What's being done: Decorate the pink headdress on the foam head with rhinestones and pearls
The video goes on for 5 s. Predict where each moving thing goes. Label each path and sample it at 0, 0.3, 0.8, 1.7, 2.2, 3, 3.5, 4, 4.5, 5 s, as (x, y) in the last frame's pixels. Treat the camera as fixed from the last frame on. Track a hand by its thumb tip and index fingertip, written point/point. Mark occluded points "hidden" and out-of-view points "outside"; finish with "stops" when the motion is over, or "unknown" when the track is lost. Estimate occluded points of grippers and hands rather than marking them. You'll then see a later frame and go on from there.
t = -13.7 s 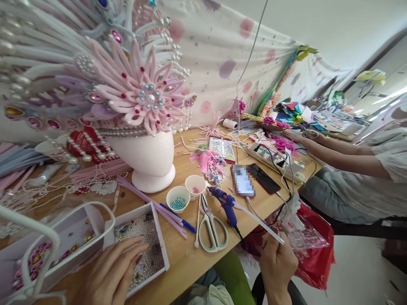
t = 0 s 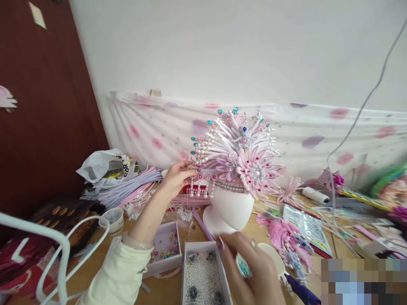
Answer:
small yellow rhinestone: hidden hidden hidden hidden hidden hidden (221, 263) (233, 298) (237, 296) outside
left hand: (199, 173)/(194, 166) (202, 170)/(195, 163) (198, 166)/(194, 163) (199, 170)/(195, 162) (199, 170)/(193, 165) (196, 168)/(197, 164) (206, 237)/(205, 230) (228, 294)/(231, 299) (231, 293)/(232, 302) (230, 300)/outside

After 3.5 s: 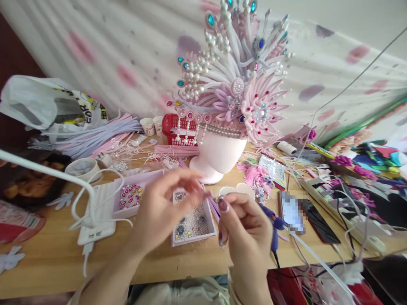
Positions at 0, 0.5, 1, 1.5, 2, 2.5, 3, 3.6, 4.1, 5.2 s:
small yellow rhinestone: (216, 200) (222, 221) (224, 219) (228, 229) hidden hidden hidden hidden (232, 221) (230, 227)
left hand: (200, 180)/(200, 173) (217, 219)/(220, 222) (219, 218)/(220, 224) (218, 222)/(224, 230) unknown
right hand: (222, 198)/(221, 201) (232, 220)/(219, 227) (238, 222)/(216, 220) (256, 263)/(257, 273) (263, 259)/(250, 231) (238, 223)/(232, 210) (238, 223)/(232, 209) (236, 225)/(229, 212) (239, 221)/(223, 212) (231, 224)/(224, 229)

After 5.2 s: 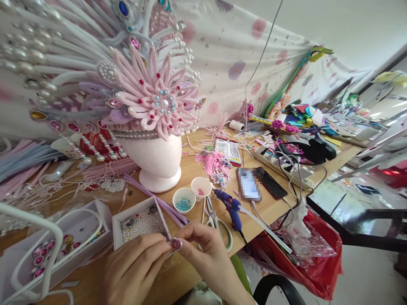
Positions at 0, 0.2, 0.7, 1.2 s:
right hand: (169, 243)/(171, 246) (169, 243)/(169, 244) (194, 240)/(191, 258) (238, 220)/(247, 227)

